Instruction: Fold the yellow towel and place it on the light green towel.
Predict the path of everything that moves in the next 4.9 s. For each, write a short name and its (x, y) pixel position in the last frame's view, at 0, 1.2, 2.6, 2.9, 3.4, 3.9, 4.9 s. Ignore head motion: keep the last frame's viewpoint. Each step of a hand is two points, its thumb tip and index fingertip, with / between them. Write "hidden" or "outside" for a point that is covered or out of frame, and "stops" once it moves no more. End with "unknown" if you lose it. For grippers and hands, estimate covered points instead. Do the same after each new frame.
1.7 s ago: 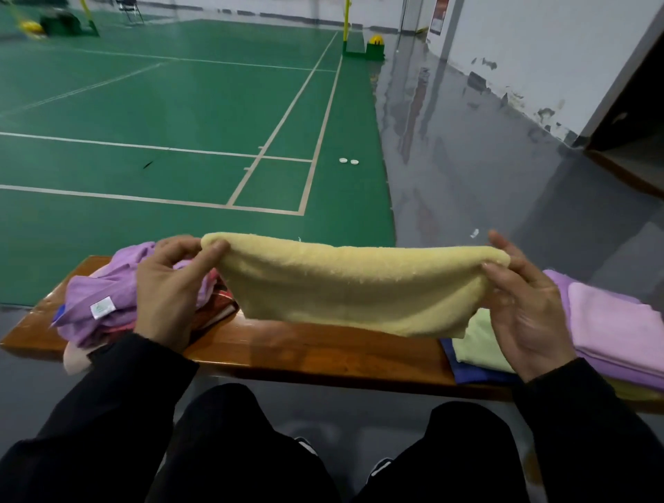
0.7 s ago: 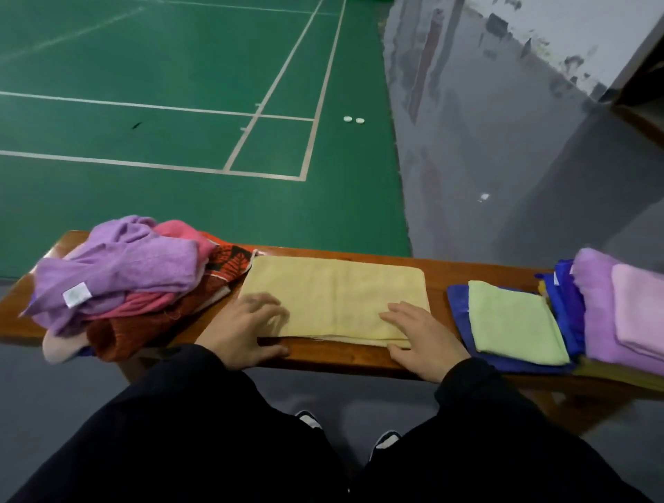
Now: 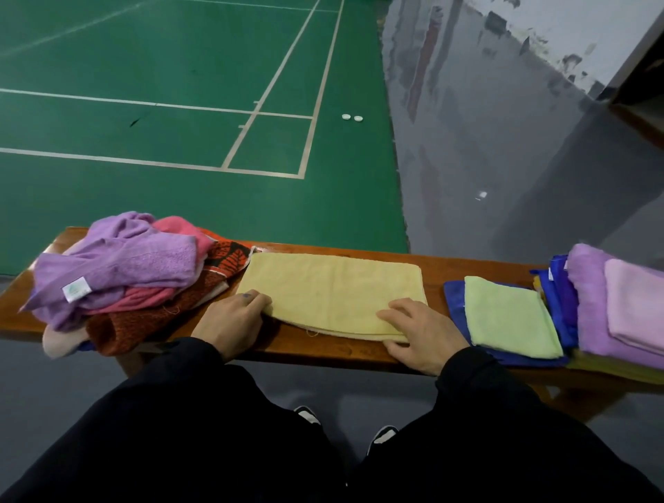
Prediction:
left hand: (256, 313)/(263, 306) (313, 337)/(302, 304) (249, 310)/(258, 294) (251, 296)/(255, 286) (257, 304)/(255, 299) stops
right hand: (387, 335)/(382, 311) (401, 299)/(397, 297) (404, 332)/(399, 314) (400, 317)/(396, 305) (398, 330)/(398, 316) (392, 327)/(387, 311) (290, 317)/(301, 290)

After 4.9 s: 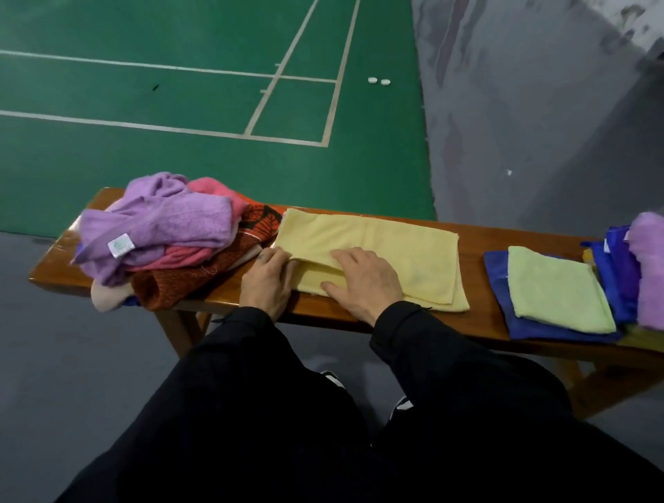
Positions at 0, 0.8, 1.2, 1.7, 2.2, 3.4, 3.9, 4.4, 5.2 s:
yellow towel: (373, 249) (360, 253) (361, 258) (364, 263) (365, 265) (366, 268) (378, 265) (448, 275) (447, 268)
left hand: (293, 264)/(288, 264) (277, 261)/(284, 251) (277, 290)/(289, 271) (327, 286)/(310, 281) (353, 260)/(334, 230) (297, 248)/(284, 245) (311, 214)/(301, 203) (463, 234)/(451, 214) (451, 248)/(437, 236)
right hand: (325, 280)/(335, 254) (449, 285)/(428, 263) (429, 308)/(421, 277) (408, 291)/(411, 285) (385, 272)/(399, 243) (472, 256)/(485, 240) (472, 255)/(483, 240) (492, 257)/(497, 241) (454, 264)/(462, 244)

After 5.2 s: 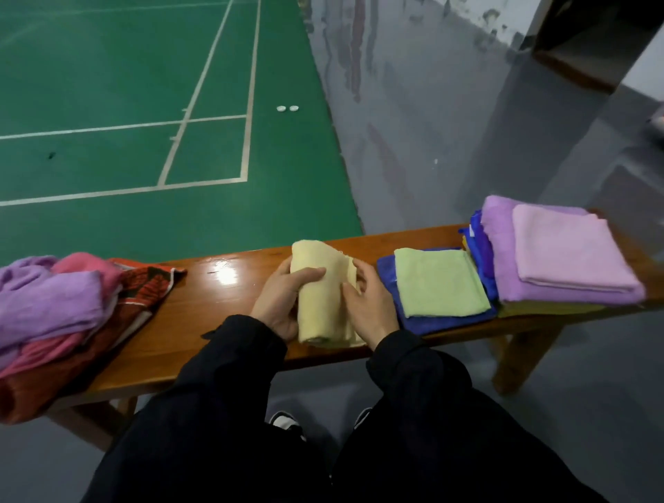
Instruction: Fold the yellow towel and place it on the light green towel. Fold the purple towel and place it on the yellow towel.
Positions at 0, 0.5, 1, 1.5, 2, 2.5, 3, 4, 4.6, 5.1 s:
yellow towel: (325, 292) (459, 239) (423, 269) (421, 278) (426, 259) (442, 266) stops
purple towel with white tag: (44, 300) (44, 300) (44, 300) (44, 300) (44, 300) (44, 300) (33, 303) (235, 253) (314, 279) (286, 326)
left hand: (327, 271)/(320, 260) (437, 221)/(425, 207) (415, 299)/(402, 254) (414, 299)/(389, 267) (411, 270)/(396, 255) (285, 285)/(282, 277) (44, 331)/(3, 312) (158, 135)/(202, 159) (269, 240)/(300, 287) (201, 273)/(277, 282)
right hand: (344, 282)/(350, 260) (576, 213)/(574, 196) (436, 289)/(424, 259) (429, 283)/(436, 256) (424, 262)/(435, 243) (291, 295)/(281, 285) (232, 342)/(228, 333) (206, 242)/(205, 234) (265, 199)/(272, 200) (316, 236)/(295, 241)

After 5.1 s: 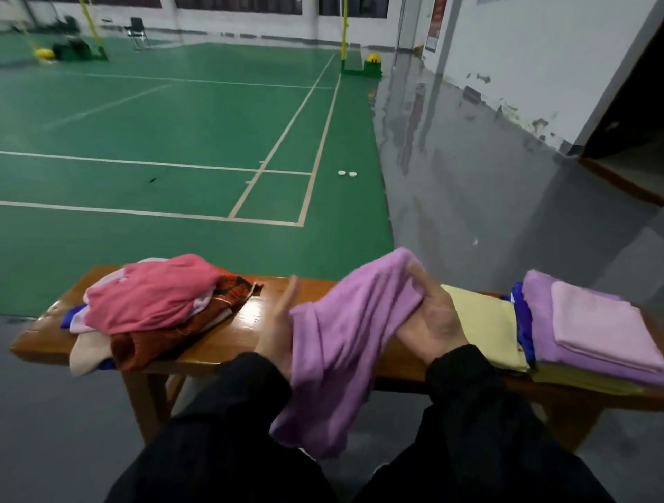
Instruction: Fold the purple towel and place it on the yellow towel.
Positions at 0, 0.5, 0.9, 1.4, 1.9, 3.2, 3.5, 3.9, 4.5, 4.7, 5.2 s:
purple towel with white tag: (342, 342) (353, 350) (334, 325) (354, 277) (376, 274) (340, 343) (338, 342) (334, 320) (342, 304) (342, 293) (335, 284)
left hand: (310, 278)/(355, 298) (312, 287)/(335, 295) (279, 258)/(287, 265) (255, 203)/(265, 219) (274, 198)/(281, 201) (256, 387)/(260, 386) (250, 389)/(249, 395) (251, 326)/(255, 323) (279, 273)/(270, 273) (301, 300)/(296, 289) (267, 302)/(270, 296)
right hand: (392, 268)/(374, 270) (401, 290)/(382, 295) (426, 252)/(414, 258) (485, 202)/(472, 201) (503, 201)/(486, 200) (434, 399)/(427, 391) (427, 395)/(423, 393) (428, 317)/(425, 318) (403, 277)/(417, 274) (385, 288)/(387, 283) (410, 302)/(410, 305)

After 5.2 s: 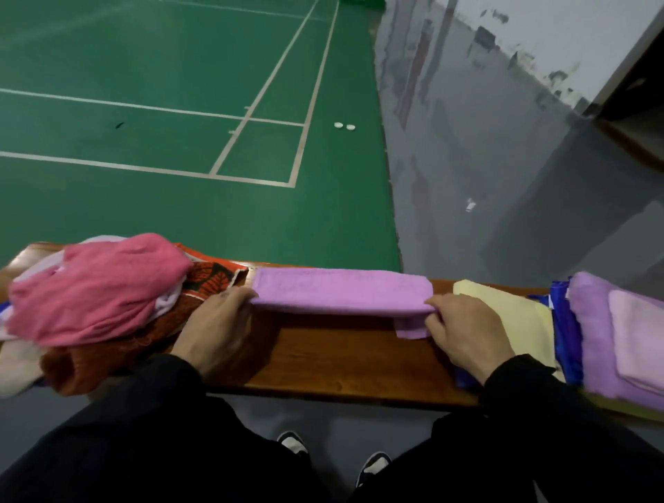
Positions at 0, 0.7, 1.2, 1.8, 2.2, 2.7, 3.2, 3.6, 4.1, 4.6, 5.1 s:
purple towel with white tag: (340, 294) (334, 330) (327, 330) (326, 335) (328, 328) (326, 333) (335, 330) (336, 309) (327, 330) stops
left hand: (249, 308)/(254, 297) (252, 317)/(254, 308) (256, 352)/(258, 347) (243, 374)/(248, 362) (240, 353)/(240, 347) (294, 388)/(283, 357) (299, 354)/(301, 342) (238, 256)/(250, 237) (235, 354)/(254, 339) (237, 377)/(253, 360) (327, 323)/(315, 289)
right hand: (432, 309)/(430, 310) (415, 302)/(407, 294) (392, 337)/(388, 332) (402, 383)/(396, 367) (405, 357)/(404, 353) (404, 349)/(402, 348) (422, 329)/(420, 320) (431, 253)/(428, 248) (405, 356)/(403, 349) (402, 376)/(401, 361) (335, 312)/(342, 283)

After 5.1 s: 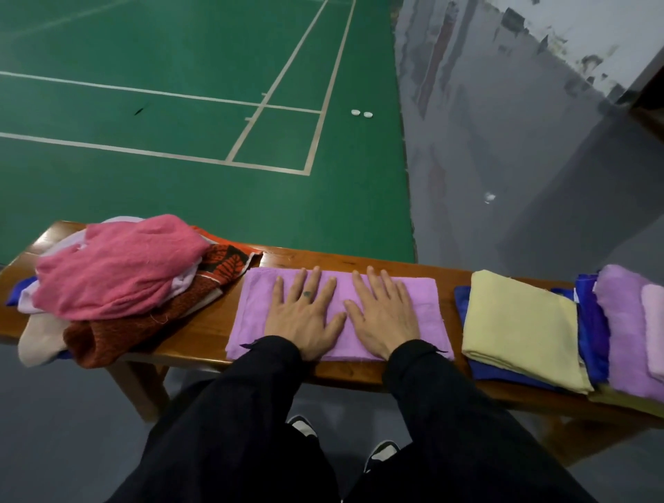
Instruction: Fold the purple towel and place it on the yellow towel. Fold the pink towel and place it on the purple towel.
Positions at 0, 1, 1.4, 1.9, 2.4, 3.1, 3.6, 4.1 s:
purple towel with white tag: (340, 311) (340, 311) (351, 319) (424, 318) (441, 318) (579, 274) (549, 317) (568, 330)
left hand: (341, 308)/(330, 274) (271, 300)/(231, 291) (269, 291)/(247, 270) (399, 260)/(392, 236) (389, 305)/(379, 287) (580, 246)/(549, 200) (499, 320)/(463, 291) (456, 308)/(455, 305)
right hand: (349, 297)/(357, 269) (389, 301)/(391, 277) (426, 314)/(431, 289) (451, 353)/(451, 317) (467, 363)/(458, 335) (570, 386)/(559, 350) (598, 391)/(596, 358) (475, 312)/(464, 306)

